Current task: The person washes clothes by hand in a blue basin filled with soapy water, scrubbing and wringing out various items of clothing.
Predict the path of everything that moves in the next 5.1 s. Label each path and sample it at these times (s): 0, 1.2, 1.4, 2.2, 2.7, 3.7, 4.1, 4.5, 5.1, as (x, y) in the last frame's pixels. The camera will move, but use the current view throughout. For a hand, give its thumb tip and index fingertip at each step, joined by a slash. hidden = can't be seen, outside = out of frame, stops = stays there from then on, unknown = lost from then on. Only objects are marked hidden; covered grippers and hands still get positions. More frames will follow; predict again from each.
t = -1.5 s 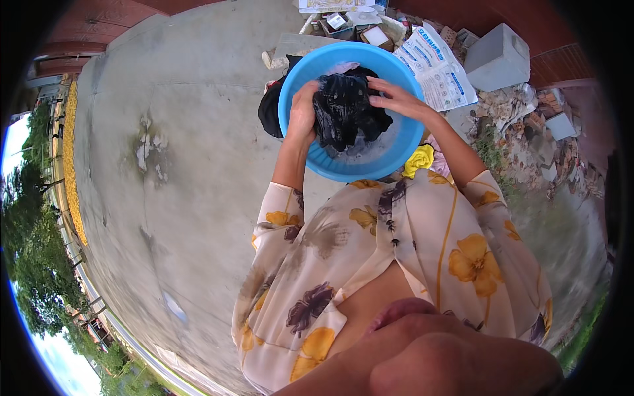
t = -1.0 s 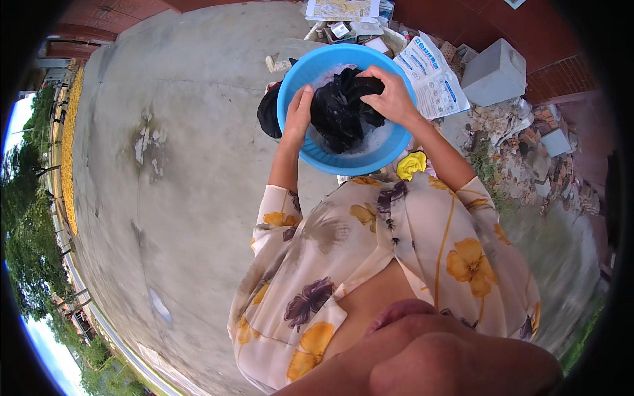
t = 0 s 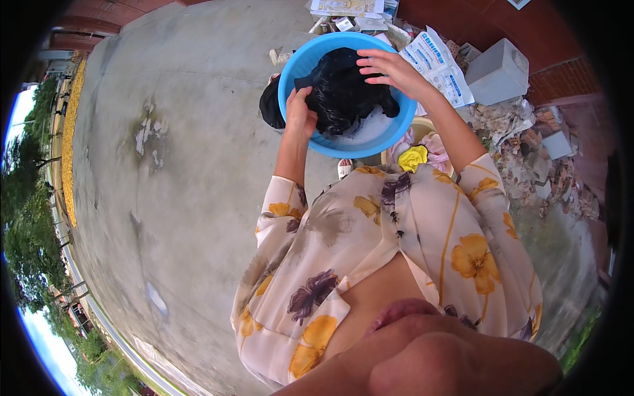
black garment: (342, 91) (347, 105) (357, 108) (361, 126) (347, 125) (362, 123) (357, 117) (366, 142) (362, 129)
gray garment: (357, 76) (357, 76) (357, 76) (357, 76) (357, 76) (357, 76) (357, 76) (357, 76) (342, 81)
left hand: (308, 88)/(312, 81) (328, 88)/(319, 76) (346, 103)/(329, 90) (348, 102)/(345, 104) (346, 90)/(331, 76) (358, 83)/(348, 89) (334, 81)/(335, 77) (360, 115)/(339, 98) (341, 91)/(339, 87)
right hand: (367, 60)/(359, 52) (360, 105)/(343, 76) (364, 87)/(366, 64) (365, 88)/(369, 85) (362, 116)/(356, 109) (358, 77)/(366, 80) (378, 101)/(384, 91) (362, 112)/(364, 94) (360, 87)/(367, 83)

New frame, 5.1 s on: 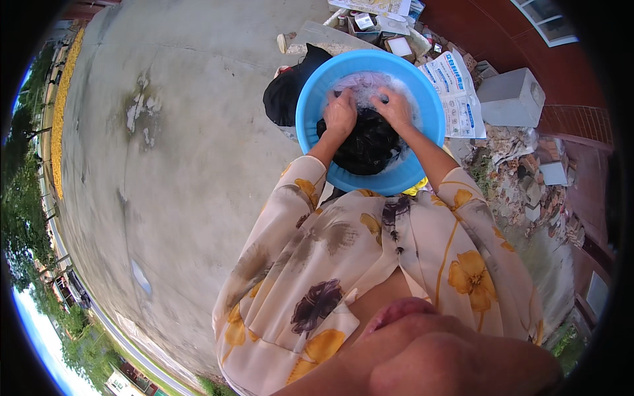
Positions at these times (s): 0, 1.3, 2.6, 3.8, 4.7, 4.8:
black garment: (366, 142) (367, 139) (366, 144) (357, 162) (360, 127) (360, 126)
gray garment: (365, 101) (374, 100) (371, 108) (371, 145) (378, 161) (377, 160)
left hand: (351, 99)/(349, 94) (360, 101)/(358, 100) (361, 90)/(355, 96) (357, 113)/(354, 114) (363, 125)/(356, 106) (362, 124)/(355, 106)
right hand: (370, 98)/(378, 94) (378, 96)/(386, 99) (368, 90)/(381, 100) (369, 116)/(370, 107) (366, 122)/(370, 107) (365, 120)/(370, 106)

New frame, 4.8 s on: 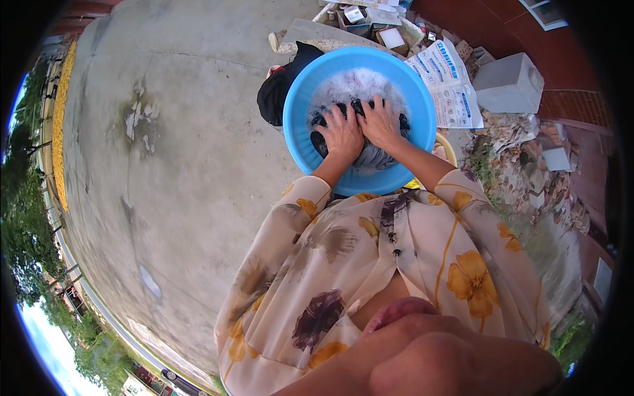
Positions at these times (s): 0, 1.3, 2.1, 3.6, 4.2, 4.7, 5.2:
black garment: (355, 124) (360, 131) (354, 117) (354, 125) (362, 146) (353, 134) (357, 141)
gray garment: (373, 158) hidden (369, 147) hidden hidden hidden (357, 121)
left hand: (357, 121)/(349, 104) (357, 127)/(346, 105) (342, 75)/(341, 86) (348, 100)/(344, 95) (356, 121)/(347, 106) (345, 86)/(337, 88) (344, 128)/(330, 104)
right hand: (360, 118)/(364, 103) (368, 127)/(374, 105) (360, 89)/(371, 82) (374, 89)/(376, 97) (362, 122)/(361, 103) (359, 100)/(361, 95) (371, 127)/(365, 106)

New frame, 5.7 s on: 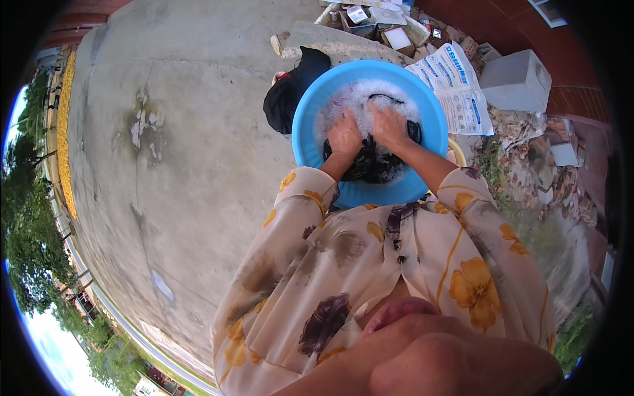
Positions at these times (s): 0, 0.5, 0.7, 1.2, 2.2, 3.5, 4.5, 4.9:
black garment: (369, 160) (356, 132) (358, 134) (361, 148) (372, 143) (370, 152) (369, 137) (366, 153)
gray garment: (378, 133) (383, 130) (386, 141) (383, 163) (377, 166) (368, 138) (390, 151) (363, 135)
lilac garment: hidden hidden hidden (371, 95) (371, 95) hidden hidden (370, 110)
left hand: (354, 121)/(347, 112) (339, 74)/(342, 80) (357, 96)/(357, 103) (360, 134)/(348, 113) (358, 136)/(345, 111) (342, 120)/(332, 112) (362, 105)/(354, 102) (353, 109)/(338, 92)
right hand: (372, 124)/(368, 102) (371, 96)/(383, 101) (389, 113)/(396, 104) (363, 126)/(368, 109) (385, 140)/(394, 128) (379, 135)/(383, 126) (374, 104)/(379, 96) (382, 133)/(378, 120)

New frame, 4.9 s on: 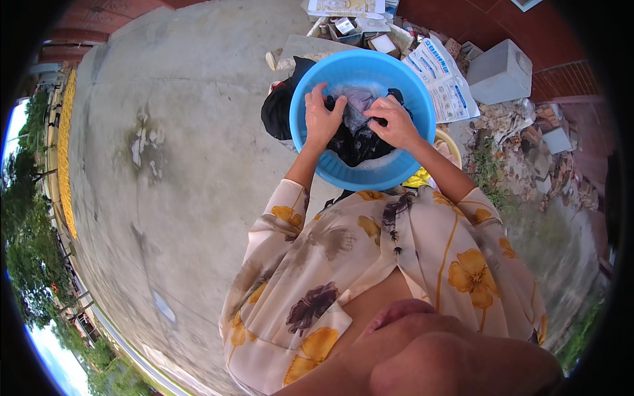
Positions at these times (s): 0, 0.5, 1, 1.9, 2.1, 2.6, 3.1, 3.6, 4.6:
black garment: (361, 141) (364, 141) (362, 132) (360, 115) (365, 117) (355, 115) (352, 119) (359, 116) (364, 123)
gray garment: (356, 113) (364, 132) (372, 151) stops
lilac garment: (361, 99) hidden hidden (374, 89) (374, 89) (374, 89) (374, 89) hidden hidden
left hand: (345, 99)/(331, 87) (357, 112)/(347, 104) (348, 93)/(348, 98) (301, 79)/(301, 86) (326, 109)/(308, 98) (314, 109)/(317, 106) (335, 91)/(340, 83) (337, 108)/(347, 123) (332, 124)/(337, 113)
right hand: (373, 120)/(369, 109) (364, 111)/(369, 98) (368, 95)/(375, 96) (408, 106)/(403, 92) (411, 101)/(407, 86) (395, 108)/(391, 95) (361, 130)/(355, 104) (363, 95)/(351, 102) (390, 95)/(387, 89)

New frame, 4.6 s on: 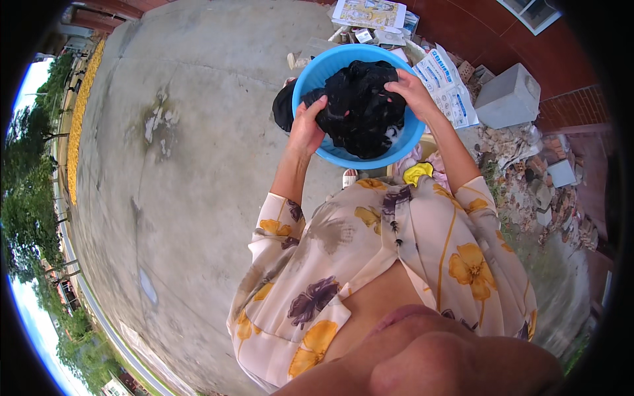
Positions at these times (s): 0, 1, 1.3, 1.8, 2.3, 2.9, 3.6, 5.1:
black garment: (359, 105) (342, 83) (355, 106) (346, 79) (325, 79) (342, 93) (359, 59) (367, 103)
left hand: (327, 99)/(334, 93) (301, 64)/(312, 59) (319, 91)/(330, 91) (320, 67)/(326, 61) (289, 50)/(292, 46) (340, 72)/(343, 65) outside (338, 72)/(354, 72)
right hand: (385, 84)/(384, 81) (349, 53)/(357, 43) (371, 76)/(372, 77) (358, 27)/(359, 23) (351, 104)/(349, 95) (368, 91)/(363, 98) unknown

